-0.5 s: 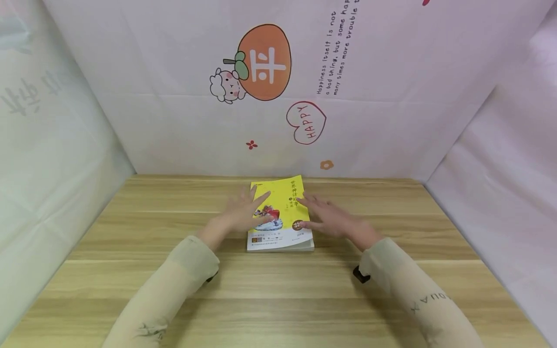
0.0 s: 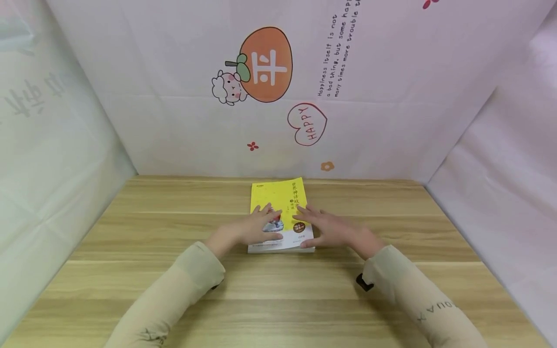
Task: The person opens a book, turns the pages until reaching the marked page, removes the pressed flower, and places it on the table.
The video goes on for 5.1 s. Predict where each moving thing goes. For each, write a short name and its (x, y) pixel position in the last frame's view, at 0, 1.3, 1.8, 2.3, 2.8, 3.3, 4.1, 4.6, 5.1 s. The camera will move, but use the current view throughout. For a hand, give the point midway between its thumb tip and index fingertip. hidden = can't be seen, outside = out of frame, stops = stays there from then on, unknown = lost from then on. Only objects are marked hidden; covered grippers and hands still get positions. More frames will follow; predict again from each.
yellow paperback book: (280, 216) (280, 216) (281, 216) (281, 216) (276, 214) (262, 213) (258, 216) stops
left hand: (288, 225) (299, 231) (297, 225) (288, 215) (259, 189) (249, 204) (251, 217) unknown
right hand: (302, 232) (303, 230) (312, 217) (306, 237) (307, 237) (307, 237) (306, 241) (310, 234) (295, 218)

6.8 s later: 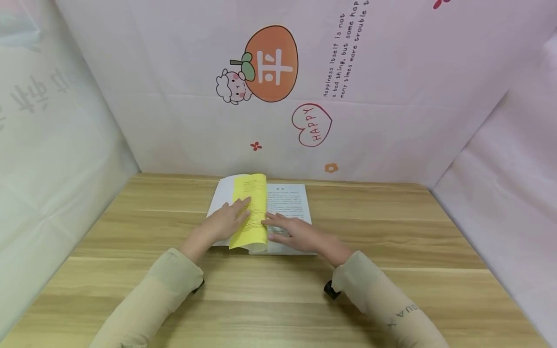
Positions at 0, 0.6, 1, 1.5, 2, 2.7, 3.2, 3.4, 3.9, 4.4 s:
left hand: (256, 205) (252, 208) (244, 214) (241, 216) unknown
right hand: (271, 230) (301, 245) (307, 244) (311, 243) (309, 232) (272, 228) (257, 237) (251, 240) (264, 240) (302, 245)

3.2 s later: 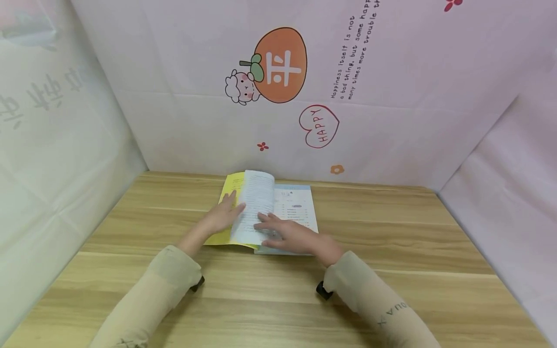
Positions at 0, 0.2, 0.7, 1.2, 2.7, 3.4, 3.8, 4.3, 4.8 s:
left hand: (245, 196) (255, 201) (256, 204) (257, 207) (256, 209) (256, 203) (256, 201) (261, 205) (254, 205)
right hand: (263, 237) (258, 239) (270, 240) (307, 246) (302, 225) (279, 231) (268, 235) (262, 238) (290, 243)

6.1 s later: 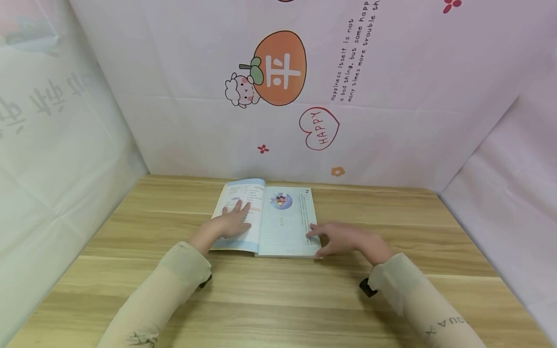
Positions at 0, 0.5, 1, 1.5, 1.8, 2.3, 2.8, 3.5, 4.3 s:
left hand: (255, 213) (254, 213) (253, 214) (254, 212) (256, 208) (260, 202) (254, 207) (256, 206) (261, 215)
right hand: (316, 247) (319, 246) (314, 227) (293, 223) (283, 229) (263, 237) (267, 235) (258, 244) (299, 249)

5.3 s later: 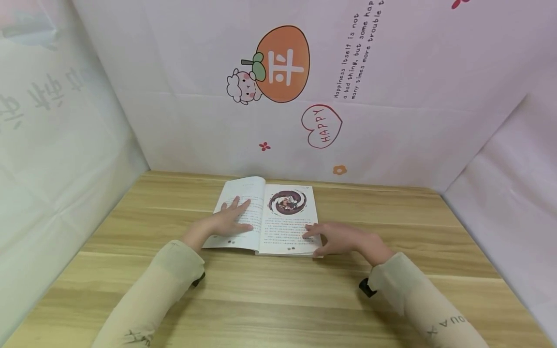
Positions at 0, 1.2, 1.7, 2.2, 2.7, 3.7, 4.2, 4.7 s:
left hand: (257, 213) (258, 211) (257, 196) (265, 201) (263, 205) (258, 211) (254, 213) unknown
right hand: (314, 247) (288, 227) (271, 236) (263, 241) (263, 243) (298, 240) (311, 249) (313, 248)

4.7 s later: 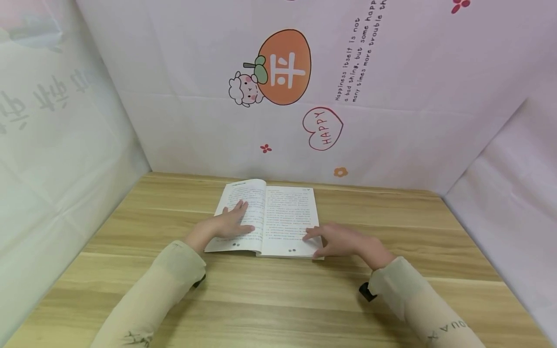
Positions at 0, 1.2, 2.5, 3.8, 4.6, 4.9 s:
right hand: (314, 250) (308, 231) (266, 240) (265, 243) (303, 246) (310, 251)

